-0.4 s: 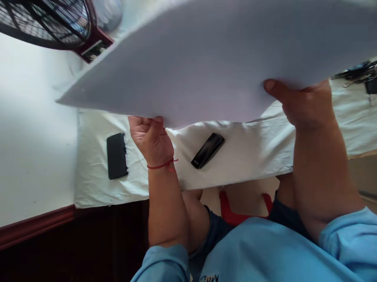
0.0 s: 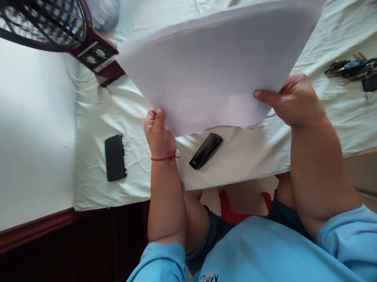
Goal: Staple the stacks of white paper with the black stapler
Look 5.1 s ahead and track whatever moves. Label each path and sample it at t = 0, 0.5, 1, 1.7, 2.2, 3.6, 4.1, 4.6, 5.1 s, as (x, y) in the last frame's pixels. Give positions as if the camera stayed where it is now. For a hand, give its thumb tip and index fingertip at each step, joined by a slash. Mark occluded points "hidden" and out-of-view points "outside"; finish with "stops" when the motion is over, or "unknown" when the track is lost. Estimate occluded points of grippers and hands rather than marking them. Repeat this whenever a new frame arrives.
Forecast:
stack of white paper: (219, 69) (222, 76) (227, 55) (245, 58) (244, 67) (243, 80) (245, 54) (239, 56) (241, 57)
black stapler: (206, 151) (206, 151) (206, 151) (206, 151) (190, 138) (184, 134) (200, 139) stops
left hand: (159, 103)/(158, 117) (169, 113)/(164, 111) (169, 99)/(175, 107) (189, 123)/(181, 123) (189, 145)/(193, 130) (189, 131)/(191, 128) (165, 113)/(170, 118) (185, 116)/(171, 116) (191, 117)/(180, 127)
right hand: (249, 92)/(256, 92) (252, 97)/(257, 78) (265, 78)/(266, 73) (271, 70)/(271, 68) (264, 72)/(269, 78) (262, 83)/(268, 86) (276, 61)/(281, 61) (278, 68)/(280, 63) (277, 69)/(279, 64)

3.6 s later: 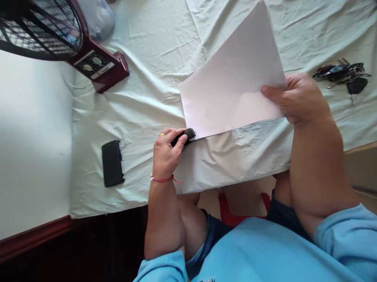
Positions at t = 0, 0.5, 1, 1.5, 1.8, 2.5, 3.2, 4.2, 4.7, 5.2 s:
stack of white paper: (237, 85) (237, 61) (231, 63) (233, 64) (234, 66) (227, 75) (230, 74) (203, 58) (215, 66) (239, 81)
black stapler: (181, 138) (197, 142) stops
left hand: (186, 135)/(189, 132) (162, 118)/(168, 123) (182, 120)/(168, 121) (187, 122)/(177, 131) (161, 114)/(174, 125) (170, 116)/(169, 129) (169, 116)/(170, 129) (162, 113)/(150, 115) (170, 114)/(159, 114) (174, 113)/(172, 115)
right hand: (255, 87)/(260, 90) (265, 68)/(271, 67) (268, 74)/(270, 68) (267, 75)/(269, 69) (265, 78)/(267, 73) (264, 81)/(262, 79) (263, 81)/(263, 78) unknown

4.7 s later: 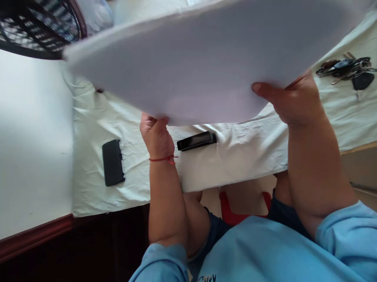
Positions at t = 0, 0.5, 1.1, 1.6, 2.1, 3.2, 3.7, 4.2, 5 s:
stack of white paper: (215, 63) (239, 78) (231, 69) (231, 69) (239, 74) (254, 74) (247, 83) (246, 86) (244, 81)
black stapler: (197, 141) (197, 141) (197, 141) (197, 141) (197, 141) (186, 138) (184, 139) (183, 139) (186, 141)
left hand: (169, 113)/(159, 113) (174, 112)/(172, 114) (177, 105)/(174, 119) (184, 110)/(180, 117) (190, 125)/(188, 126) (191, 139)/(188, 132) (191, 139)/(187, 132) (190, 139)/(186, 131) (192, 138)/(190, 134)
right hand: (251, 87)/(256, 86) (248, 102)/(250, 86) (257, 74)/(260, 76) (258, 73)/(262, 75) (264, 79)/(264, 78) (281, 79)/(284, 81) (273, 86)/(275, 83) stops

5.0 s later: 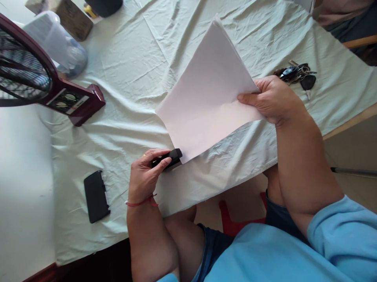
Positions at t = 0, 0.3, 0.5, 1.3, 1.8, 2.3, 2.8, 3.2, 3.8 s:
stack of white paper: (209, 98) (211, 97) (214, 96) (200, 78) (199, 90) (201, 92) (196, 94) (197, 96) (193, 92)
black stapler: (167, 161) (170, 161) (170, 160) (187, 166) stops
left hand: (172, 157)/(171, 152) (174, 159)/(173, 154) (175, 158)/(175, 154) (134, 139)/(149, 143) (160, 136)/(155, 146) (160, 137)/(152, 147) (140, 137)/(146, 141) (147, 137)/(146, 142) (141, 133)/(151, 131)
right hand: (236, 99)/(235, 96) (236, 98)/(236, 95) (237, 97)/(238, 94) (228, 87)/(235, 82) (218, 94)/(223, 97) (220, 93)/(217, 93) (216, 95)/(213, 90) (216, 93)/(218, 94) (219, 93)/(224, 92)

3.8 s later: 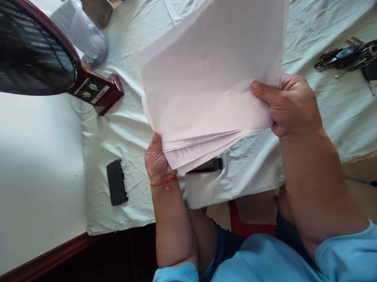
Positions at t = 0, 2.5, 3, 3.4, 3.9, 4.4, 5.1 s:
stack of white paper: (213, 82) (194, 86) (197, 101) (201, 81) (216, 76) (214, 75) (212, 85)
left hand: (156, 127)/(166, 125) (153, 125)/(155, 125) (153, 131)/(145, 127) (160, 125)/(163, 127) (159, 119)/(163, 136) (157, 122)/(159, 134) (162, 138)/(140, 123)
right hand: (246, 83)/(251, 83) (235, 98)/(243, 97) (230, 112)/(244, 104) (241, 92)/(248, 87) (246, 85)/(256, 74) (246, 86)/(259, 75) (254, 96)/(259, 80)

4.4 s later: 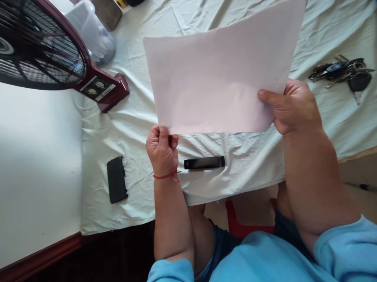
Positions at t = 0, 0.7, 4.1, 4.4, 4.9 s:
stack of white paper: (221, 80) (220, 88) (215, 77) (223, 69) (226, 64)
left hand: (165, 120)/(165, 132) (171, 134)/(150, 120) (169, 121)/(167, 133) (173, 121)/(173, 134) (182, 123)/(176, 134)
right hand: (250, 91)/(261, 82) (256, 100)/(260, 86) (251, 93)/(258, 91) (252, 87)/(267, 87) (254, 85)/(270, 82)

